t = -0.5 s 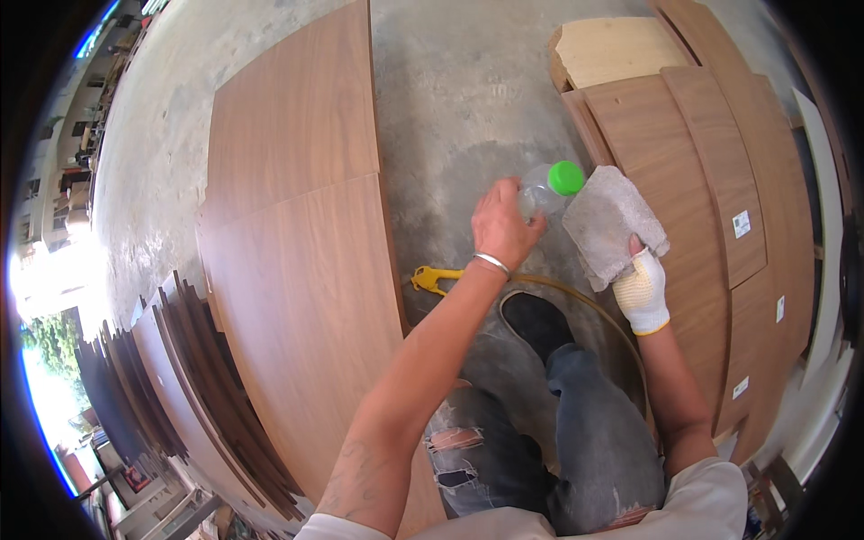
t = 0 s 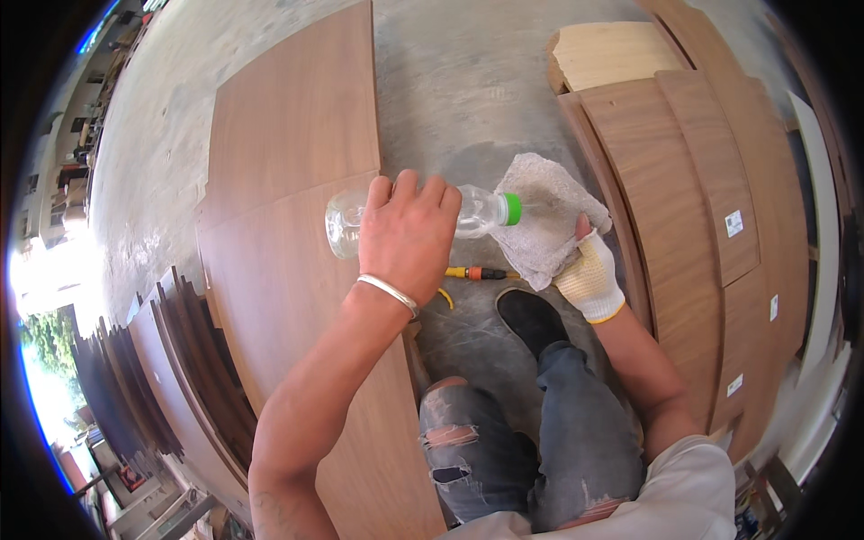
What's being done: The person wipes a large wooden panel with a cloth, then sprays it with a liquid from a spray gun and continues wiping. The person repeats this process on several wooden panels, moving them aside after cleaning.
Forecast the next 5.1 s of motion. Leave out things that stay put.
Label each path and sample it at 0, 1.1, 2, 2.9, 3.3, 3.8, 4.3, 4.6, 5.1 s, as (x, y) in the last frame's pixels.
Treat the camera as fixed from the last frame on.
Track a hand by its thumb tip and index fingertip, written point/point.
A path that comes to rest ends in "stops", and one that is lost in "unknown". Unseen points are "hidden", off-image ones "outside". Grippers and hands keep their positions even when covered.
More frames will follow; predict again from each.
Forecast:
clear plastic bottle with green cap: (425, 216) (304, 346) (266, 433) stops
grey wiping cloth: (547, 219) (445, 261) (366, 160) (235, 201) (223, 231) (215, 229) (323, 163) (243, 200) (355, 153)
left hand: (428, 222)/(442, 204) (319, 353)/(293, 344) (334, 424)/(314, 426) (345, 417)/(335, 418) (338, 417)/(326, 420) (336, 418)/(324, 420) (342, 416)/(325, 419) (346, 412)/(329, 416) (339, 416)/(317, 420)
right hand: (585, 214)/(550, 200) (506, 219)/(462, 221) (383, 200)/(359, 163) (239, 226)/(229, 205) (230, 253)/(221, 240) (214, 254)/(208, 236) (343, 198)/(321, 171) (245, 224)/(238, 207) (374, 191)/(348, 160)

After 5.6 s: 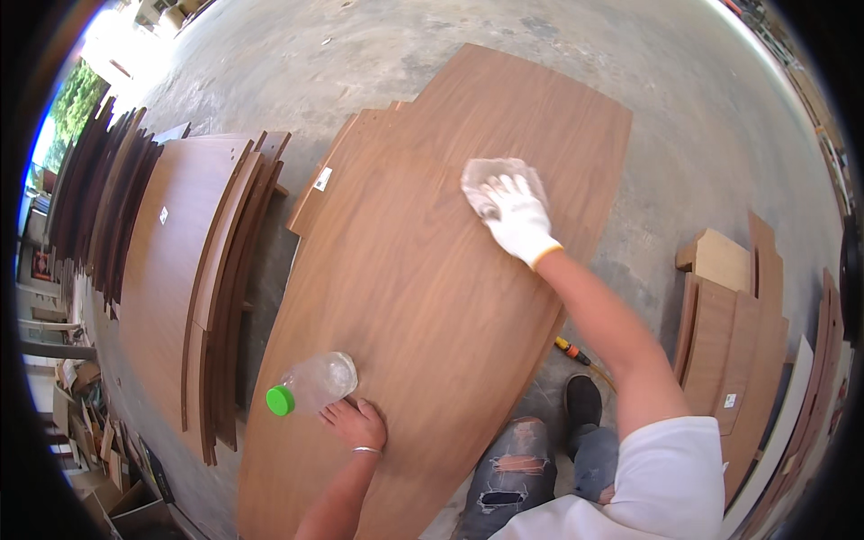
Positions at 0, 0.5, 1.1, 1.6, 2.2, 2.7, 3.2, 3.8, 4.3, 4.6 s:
grey wiping cloth: (502, 188) (555, 207) (572, 207) (452, 163) (447, 155) (550, 198) (399, 140) (601, 249) (569, 271) (563, 226)
left hand: (362, 402)/(331, 392) (355, 403)/(321, 394) (357, 406)/(324, 396) (369, 407)/(347, 403) (380, 406)/(356, 398) (373, 404)/(351, 395) (366, 405)/(332, 394) (355, 401)/(321, 393) (348, 403)/(317, 392) (348, 402)/(317, 390)
right hand: (486, 214)/(486, 186) (539, 232)/(543, 203) (560, 236)/(561, 210) (440, 184)/(439, 160) (446, 180)/(440, 158) (554, 234)/(544, 202) (385, 158)/(381, 146) (597, 280)/(596, 252) (569, 308)/(568, 283) (559, 259)/(556, 230)

